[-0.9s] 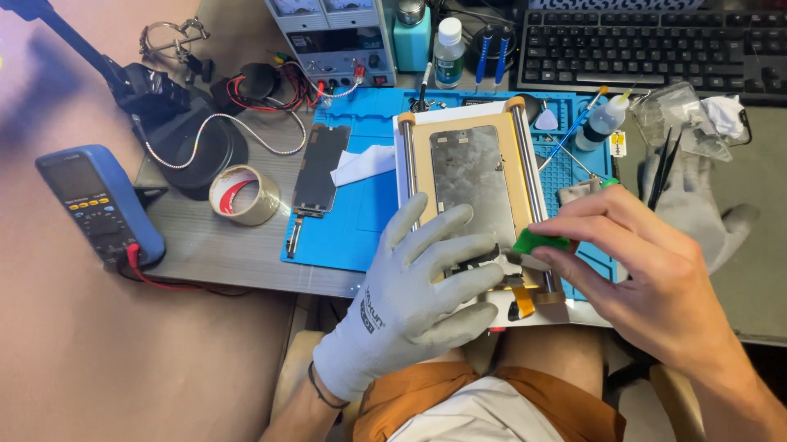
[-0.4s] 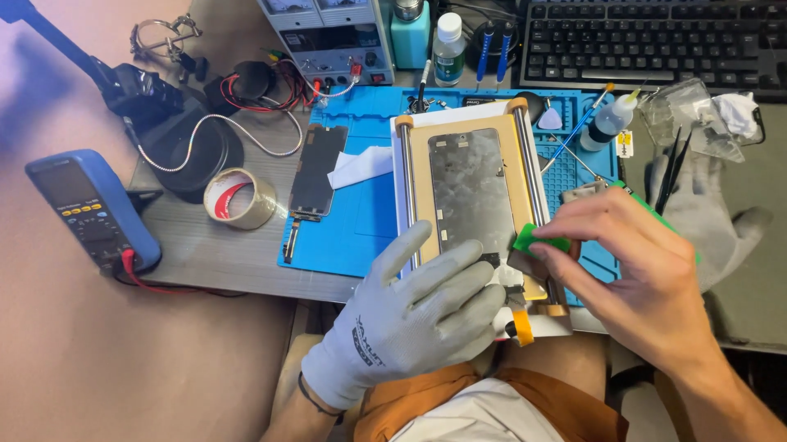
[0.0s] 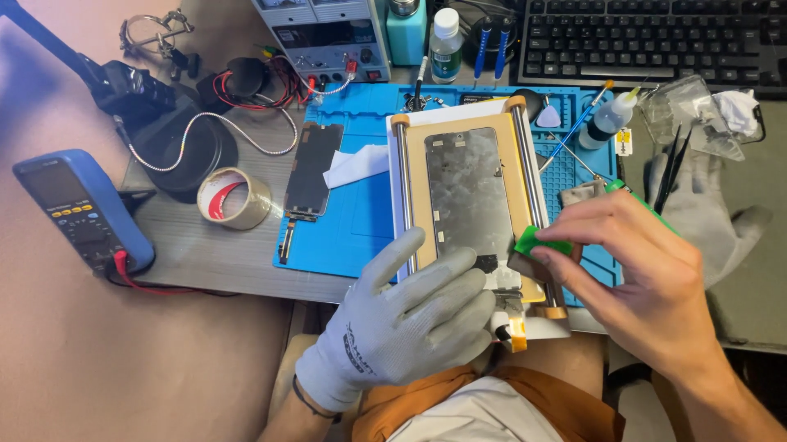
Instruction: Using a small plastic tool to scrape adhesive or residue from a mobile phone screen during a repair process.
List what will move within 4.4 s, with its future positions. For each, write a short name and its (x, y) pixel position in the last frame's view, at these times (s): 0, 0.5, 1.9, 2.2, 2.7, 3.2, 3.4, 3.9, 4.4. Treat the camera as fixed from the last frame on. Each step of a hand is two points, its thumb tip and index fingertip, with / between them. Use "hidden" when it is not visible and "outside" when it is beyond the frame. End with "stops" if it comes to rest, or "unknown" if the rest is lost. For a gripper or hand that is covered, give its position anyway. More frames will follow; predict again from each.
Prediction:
green plastic scraper with metal blade: (535, 252) (536, 259) (523, 322) (524, 323) (522, 323) (528, 324) (547, 303) (591, 198) (600, 192)
left hand: (493, 314)/(479, 308) (482, 333)/(462, 311) (461, 347)/(450, 314) (459, 347)/(449, 315) (453, 347)/(443, 315) (458, 311)/(452, 294) (459, 315)/(460, 308) (456, 311)/(455, 305) (452, 303)/(448, 289)
right hand: (538, 251)/(543, 237) (537, 261)/(550, 238) (586, 383)/(539, 346) (573, 367)/(540, 346) (571, 365)/(538, 349) (573, 361)/(546, 345) (564, 316)/(576, 311) (596, 202)/(607, 184) (612, 184)/(625, 171)

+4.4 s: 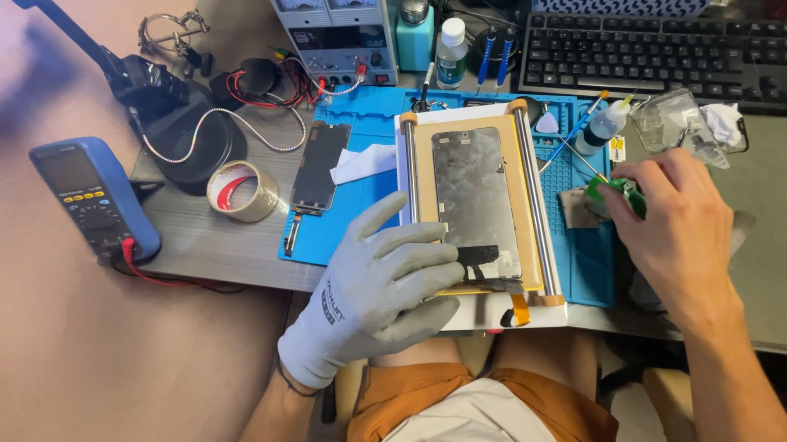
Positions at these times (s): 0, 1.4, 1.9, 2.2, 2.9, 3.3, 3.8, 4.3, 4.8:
green plastic scraper with metal blade: (596, 196) (569, 198) stops
left hand: (459, 289)/(456, 275) (466, 307)/(457, 245) (463, 301)/(457, 247) (455, 303)/(455, 250) (479, 286)/(470, 274) (477, 280)/(476, 278) (479, 280)/(478, 277) (477, 275)/(477, 275) (485, 282)/(483, 277)
right hand: (608, 189)/(620, 176) (496, 331)/(562, 309) (497, 329)/(560, 318) (517, 317)/(539, 267) (537, 326)/(560, 290) (535, 333)/(587, 323) (532, 337)/(579, 318) (531, 335)/(572, 312) (519, 337)/(535, 280)

